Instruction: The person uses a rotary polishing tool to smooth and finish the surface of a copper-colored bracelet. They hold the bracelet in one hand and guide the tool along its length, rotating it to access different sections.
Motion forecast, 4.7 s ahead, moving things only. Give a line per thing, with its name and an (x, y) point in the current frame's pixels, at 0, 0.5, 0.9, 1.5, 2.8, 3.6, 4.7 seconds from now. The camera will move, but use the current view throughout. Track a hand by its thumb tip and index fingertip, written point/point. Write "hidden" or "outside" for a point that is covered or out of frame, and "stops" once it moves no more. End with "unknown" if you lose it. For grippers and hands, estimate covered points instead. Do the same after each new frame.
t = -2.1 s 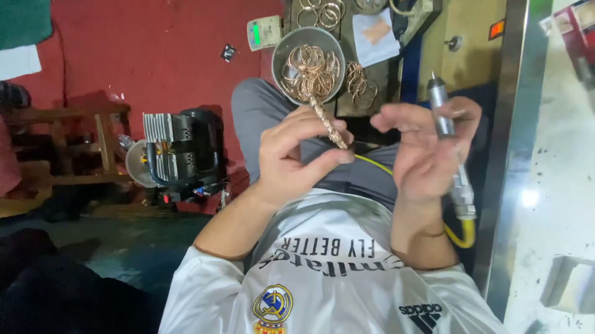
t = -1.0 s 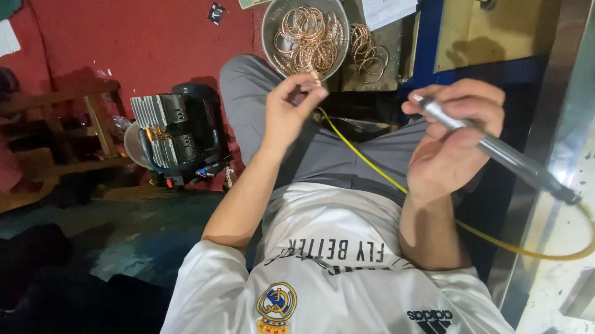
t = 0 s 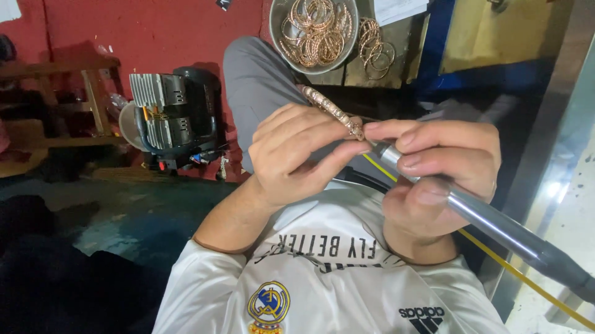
rotary polishing tool: (483, 218) (479, 215) (475, 210) (474, 209) (541, 67) (544, 93) (518, 224)
left hand: (370, 145)/(350, 129) (367, 141)/(351, 130) (364, 141)/(348, 130) (363, 142)/(345, 129) (354, 24)/(358, 26) (357, 91)/(369, 82) (357, 171)/(349, 130)
right hand: (440, 194)/(415, 158) (430, 190)/(408, 156) (426, 187)/(404, 154) (421, 182)/(399, 152) (521, 35)/(495, 35) (530, 59)/(501, 53) (486, 226)/(444, 163)

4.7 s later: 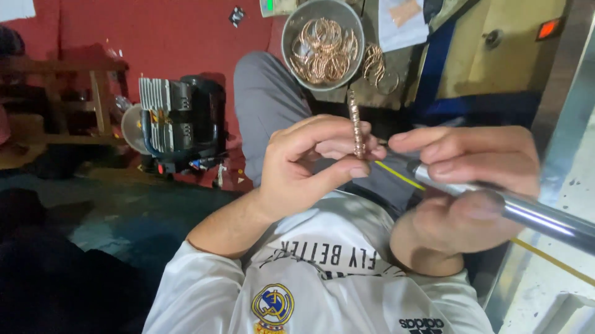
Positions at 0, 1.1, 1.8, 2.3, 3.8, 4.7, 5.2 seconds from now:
rotary polishing tool: (516, 209) (470, 220) (466, 220) (461, 217) (460, 219) (459, 215) (456, 207)
copper-colored bracelet: (356, 125) (375, 134) (373, 133) (370, 134) (338, 142) stops
left hand: (368, 169)/(363, 131) (374, 177)/(371, 154) (373, 176)/(370, 153) (372, 177)/(369, 154) (372, 170)/(360, 148) (372, 162)/(357, 147) (375, 159)/(360, 146)
right hand: (490, 205)/(450, 160) (444, 213)/(428, 184) (448, 215)/(427, 188) (424, 205)/(431, 188) (394, 194)/(419, 185) (418, 200)/(414, 175) (441, 196)/(419, 177)

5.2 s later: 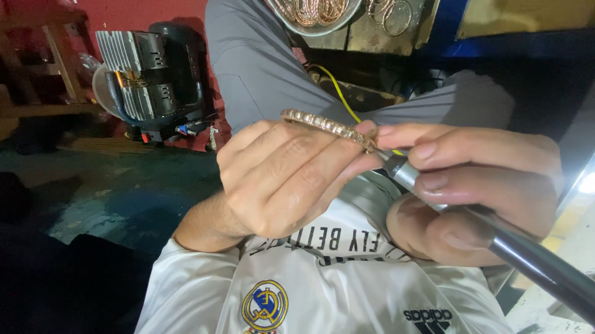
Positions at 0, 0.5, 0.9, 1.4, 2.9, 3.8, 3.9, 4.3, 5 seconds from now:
rotary polishing tool: (502, 244) (500, 244) (501, 243) (503, 243) (494, 241) (493, 233) (499, 234) (529, 256) (536, 258)
copper-colored bracelet: (330, 126) (335, 115) (340, 111) (349, 108) (330, 119) (328, 118) (330, 117) (334, 117) (344, 109)
left hand: (380, 155)/(359, 139) (378, 160)/(360, 139) (374, 162)/(359, 140) (373, 162)/(357, 140) (371, 163)/(354, 133) (372, 159)/(357, 132) (376, 159)/(355, 134) (374, 165)/(358, 141) (369, 161)/(360, 136)
right hand: (484, 236)/(442, 183) (465, 226)/(438, 176) (457, 225)/(436, 177) (456, 224)/(433, 178) (441, 219)/(424, 174) (409, 205)/(417, 169) (460, 220)/(425, 168) (461, 226)/(417, 170) (473, 230)/(422, 169)

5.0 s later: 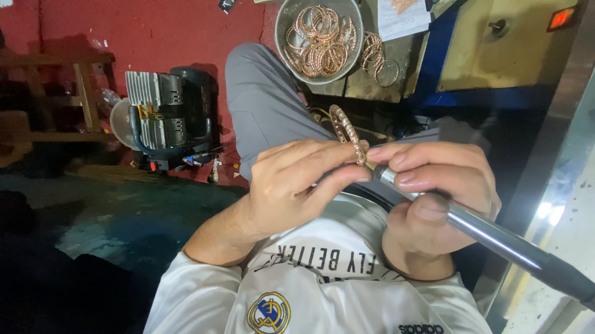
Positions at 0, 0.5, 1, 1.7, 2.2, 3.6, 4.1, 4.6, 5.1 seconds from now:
rotary polishing tool: (488, 235) (479, 230) (479, 232) (479, 233) (479, 232) (485, 234) (486, 235) (487, 237) (490, 181)
copper-colored bracelet: (347, 134) (355, 134) (358, 135) (358, 137) (345, 138) (344, 136) (353, 136) (342, 137) (379, 151)
left hand: (366, 175)/(359, 155) (367, 177)/(361, 156) (367, 177)/(364, 156) (365, 175)/(363, 156) (365, 173)/(359, 158) (365, 174)/(356, 154) (366, 176)/(365, 153) (366, 174)/(362, 156) (354, 174)/(363, 163)
right hand: (440, 209)/(407, 178) (440, 212)/(407, 179) (439, 210)/(408, 180) (434, 210)/(402, 178) (436, 208)/(401, 177) (433, 207)/(403, 177) (433, 206)/(407, 176) (425, 203)/(404, 176) (481, 150)/(493, 125)

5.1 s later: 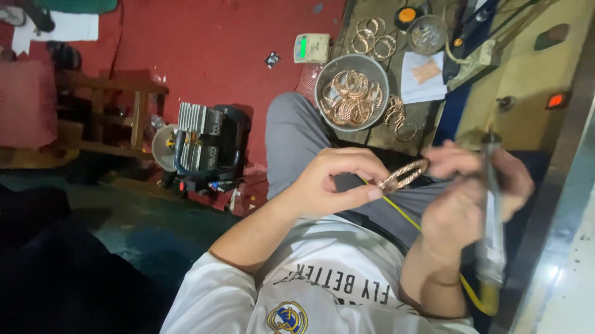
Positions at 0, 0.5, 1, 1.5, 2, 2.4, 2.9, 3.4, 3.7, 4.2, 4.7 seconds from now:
rotary polishing tool: (491, 206) (490, 197) (494, 206) (485, 208) (477, 204) (478, 204) (469, 204) (483, 189) (497, 179) (499, 250) (486, 254)
copper-colored bracelet: (403, 175) (425, 179) (432, 181) (425, 184) (420, 181) (421, 181) (413, 182) (418, 182) (413, 180) (397, 176) (396, 174)
left hand: (381, 191)/(388, 185) (391, 152)/(414, 144) outside outside outside outside (310, 120)/(305, 106) (400, 188)/(413, 176) (406, 219)/(415, 201) (403, 217)/(401, 186) (404, 212)/(401, 193)
right hand: (483, 179)/(492, 164) (474, 166)/(478, 151) (480, 174)/(484, 165) (470, 178)/(475, 167) (461, 174)/(468, 164) (461, 176)/(467, 164) (450, 173)/(455, 161) (467, 162)/(470, 148) (490, 160)/(499, 126) (491, 243)/(455, 219) (464, 240)/(438, 220)

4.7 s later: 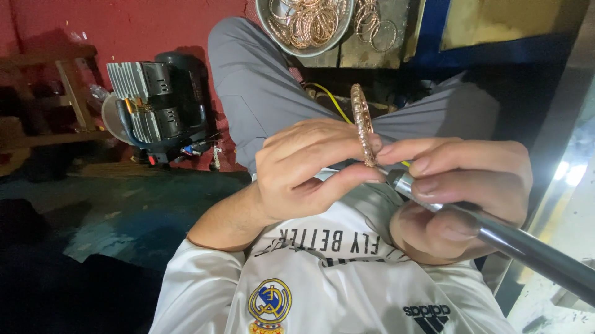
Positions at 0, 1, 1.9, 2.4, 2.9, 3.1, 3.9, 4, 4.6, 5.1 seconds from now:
rotary polishing tool: (497, 234) (492, 231) (489, 229) (491, 228) (485, 225) (483, 225) (484, 223) (484, 220) (486, 217) (509, 222)
copper-colored bracelet: (363, 125) (367, 125) (365, 126) (367, 124) (355, 118) (355, 119) (361, 125) (360, 126) (355, 123) (341, 110)
left hand: (381, 177)/(373, 152) (375, 176)/(366, 147) (374, 174)/(366, 147) (372, 173)/(365, 144) (370, 169)/(361, 145) (368, 170)/(361, 144) (368, 173)/(365, 143) (369, 174)/(363, 144) (369, 170)/(360, 139) (350, 158)/(344, 140)
right hand: (465, 225)/(427, 181) (448, 216)/(417, 177) (451, 213)/(417, 173) (450, 212)/(413, 172) (443, 214)/(409, 168) (443, 210)/(408, 170) (439, 208)/(408, 168) (443, 207)/(409, 166) (439, 202)/(409, 162) (499, 220)/(476, 147)

